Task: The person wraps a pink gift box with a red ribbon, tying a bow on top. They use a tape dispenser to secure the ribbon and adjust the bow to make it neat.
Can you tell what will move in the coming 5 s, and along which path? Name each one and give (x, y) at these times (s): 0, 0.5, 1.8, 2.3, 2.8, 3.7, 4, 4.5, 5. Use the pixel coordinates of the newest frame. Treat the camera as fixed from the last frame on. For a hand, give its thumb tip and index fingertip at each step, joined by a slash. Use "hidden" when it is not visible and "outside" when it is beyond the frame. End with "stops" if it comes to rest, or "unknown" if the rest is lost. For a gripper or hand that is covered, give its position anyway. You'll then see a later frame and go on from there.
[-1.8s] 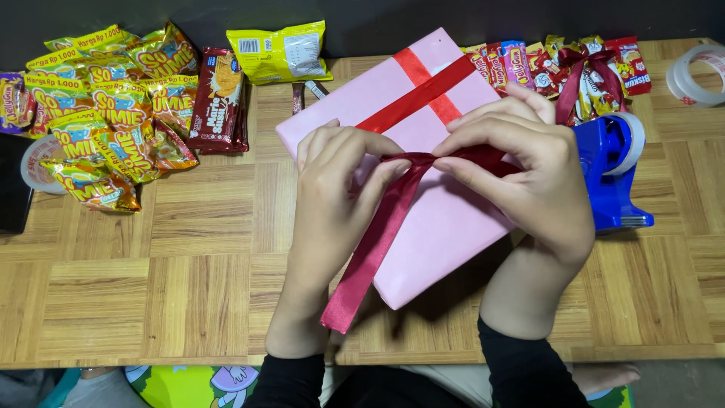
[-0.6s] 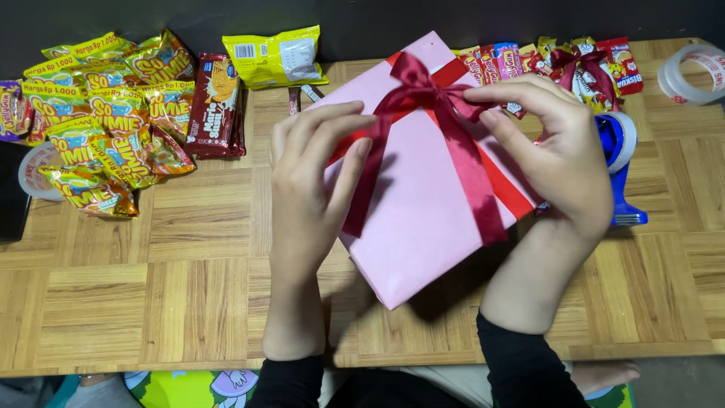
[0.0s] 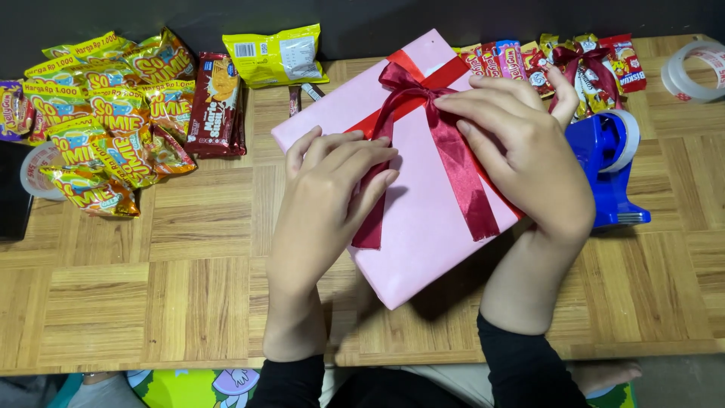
maroon satin ribbon bow: (429, 94) (428, 91) (429, 73) stops
piece of clear tape: hidden hidden hidden hidden hidden (623, 224) (614, 227) (616, 202) (521, 112)
left hand: (396, 179)/(393, 154) (404, 179)/(399, 158) (593, 361)/(590, 346) (585, 236)/(622, 202) (571, 227)/(621, 199) (586, 222)/(614, 190) (587, 218)/(613, 187) (605, 304)/(623, 285) (394, 206)/(408, 185)
right hand: (458, 125)/(440, 107) (480, 127)/(444, 105) (642, 182)/(644, 181) (624, 184)/(623, 189) (633, 188)/(632, 196) (626, 217)/(632, 210) (619, 236)/(622, 229) (617, 217)/(624, 200) (526, 136)/(525, 111)

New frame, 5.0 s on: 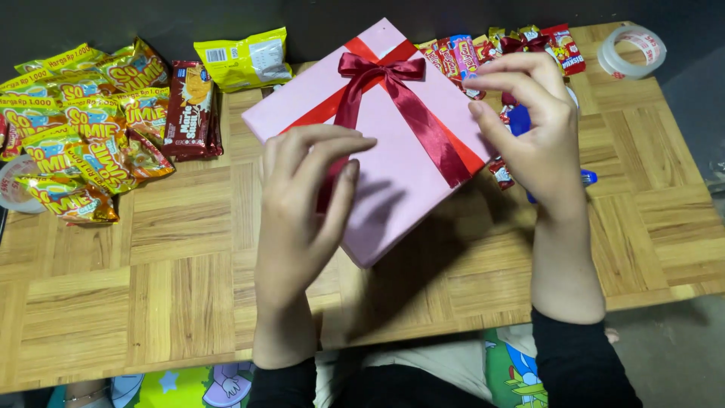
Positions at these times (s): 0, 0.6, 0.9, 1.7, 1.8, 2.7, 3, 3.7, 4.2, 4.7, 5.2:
piece of clear tape: (467, 86) (461, 32) (449, 36) (378, 3) (379, 11) (389, 34) (392, 29) (394, 35) (394, 31) (392, 35) (390, 45)
left hand: (356, 168)/(367, 146) (357, 121)/(355, 85) (370, 132)/(358, 84) (373, 130)/(359, 90) stops
right hand: (473, 108)/(470, 85) (462, 39)/(467, 26) (451, 48)/outside (384, 17)/(389, 10) (384, 19)/(389, 16) (402, 47)/(394, 13) (399, 44)/(395, 3) (397, 46)/(397, 12) (398, 41)/(400, 1) (399, 48)/(399, 11) (396, 58)/(401, 27)

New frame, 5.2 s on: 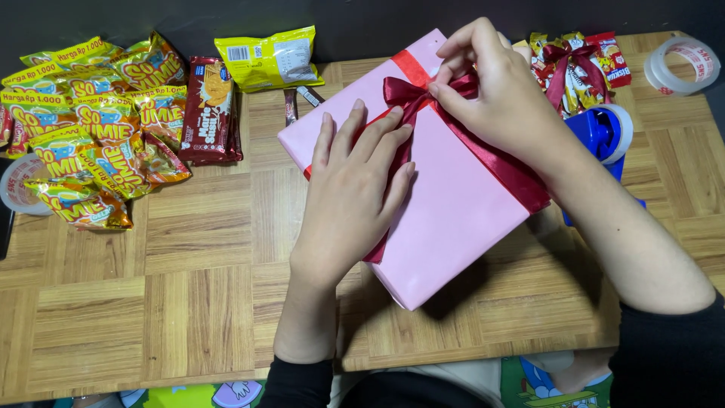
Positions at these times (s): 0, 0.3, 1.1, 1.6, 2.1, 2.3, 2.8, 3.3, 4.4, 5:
piece of clear tape: (435, 73) (435, 75) (437, 59) (431, 57) (431, 67) (428, 71) (430, 77) (430, 86) stops
left hand: (413, 166)/(404, 127) (410, 165)/(402, 130) (393, 149)/(393, 117) (388, 147)/(392, 114) (390, 147)/(392, 114) (390, 147)/(392, 113) (390, 148)/(393, 113) (392, 150)/(395, 117) (400, 153)/(398, 106) (402, 154)/(399, 108)
right hand: (439, 86)/(449, 55) (437, 83)/(449, 55) (444, 49)/(444, 56) (426, 51)/(435, 63) (426, 59)/(435, 74) (421, 65)/(435, 80) (426, 71)/(435, 75) (462, 111)/(438, 87) (437, 118)/(438, 106) (452, 107)/(439, 88)

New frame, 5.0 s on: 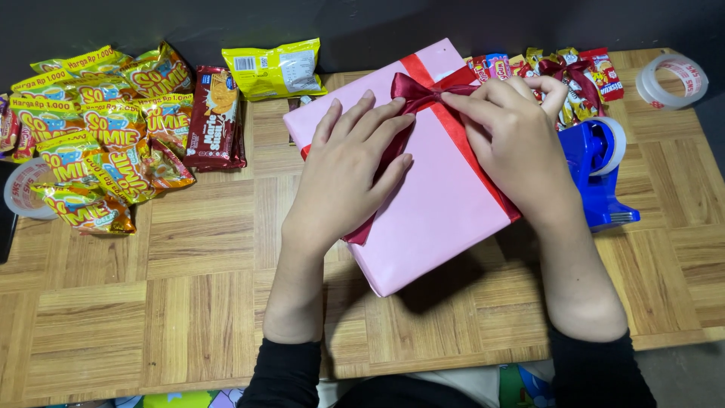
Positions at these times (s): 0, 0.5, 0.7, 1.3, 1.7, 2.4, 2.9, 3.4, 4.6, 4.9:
left hand: (409, 158)/(406, 116) (408, 158)/(405, 117) (407, 158)/(404, 117) (409, 160)/(406, 116) (410, 159)/(407, 115) (410, 158)/(407, 115) (409, 159)/(406, 115) (412, 157)/(409, 115) (499, 234)/(509, 211) (460, 179)/(448, 181)
right hand: (456, 115)/(443, 97) (451, 124)/(433, 105) (448, 127)/(433, 107) (442, 119)/(436, 107) (448, 122)/(430, 106) (456, 108)/(438, 86) (455, 107)/(438, 90) (472, 103)/(437, 89) (508, 139)/(506, 95) (498, 153)/(502, 99)

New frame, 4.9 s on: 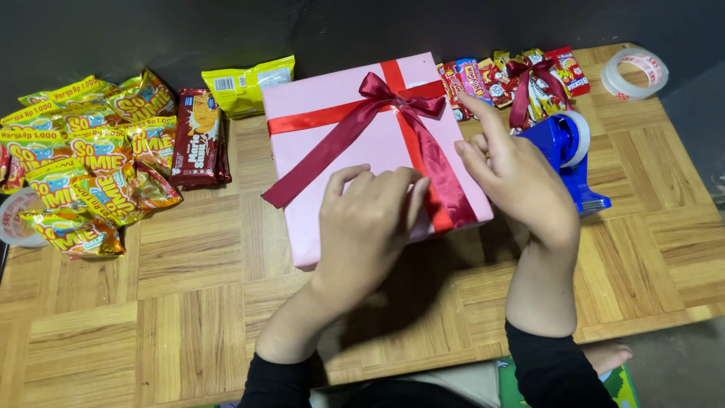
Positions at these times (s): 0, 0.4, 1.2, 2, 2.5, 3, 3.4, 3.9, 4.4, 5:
maroon satin ribbon bow: (531, 70) (531, 70) (519, 70) (552, 63) (513, 195) (435, 190) (400, 181) (407, 186) (400, 175) (390, 179)
left hand: (422, 178)/(410, 180) (491, 242)/(492, 220) (542, 161)/(536, 128) (589, 172)/(605, 135) (513, 232)/(525, 194) (431, 207)/(423, 195) (389, 188)/(381, 184) (399, 190)/(388, 183) (380, 189)/(374, 171) (372, 186)/(352, 145)
right hand: (464, 150)/(464, 98) (491, 136)/(480, 113) (546, 83)/(531, 66) (563, 84)/(563, 76) (523, 197)/(513, 182) (445, 192)/(452, 142) (427, 195)/(420, 185) (446, 160)/(438, 160) (441, 164)/(443, 145) (430, 164)/(432, 152)

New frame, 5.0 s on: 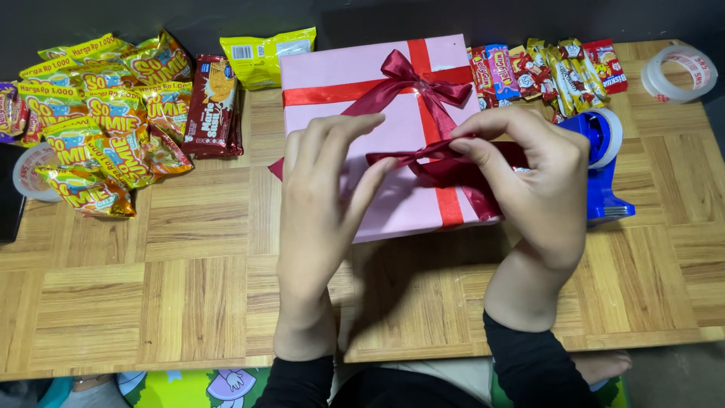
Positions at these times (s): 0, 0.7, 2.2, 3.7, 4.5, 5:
maroon satin ribbon bow: (412, 158) (436, 177) (305, 152) (366, 163) (376, 209) (428, 116)
left hand: (395, 163)/(378, 116) (431, 185)/(417, 175) (304, 145)/(297, 144) (365, 168)/(353, 161) (325, 189)/(309, 179) (385, 168)/(368, 119)
right hand: (458, 143)/(461, 130) (459, 160)/(453, 150) (496, 144)/(506, 124) (448, 156)/(462, 102) (426, 219)/(431, 192) (464, 131)/(457, 119)

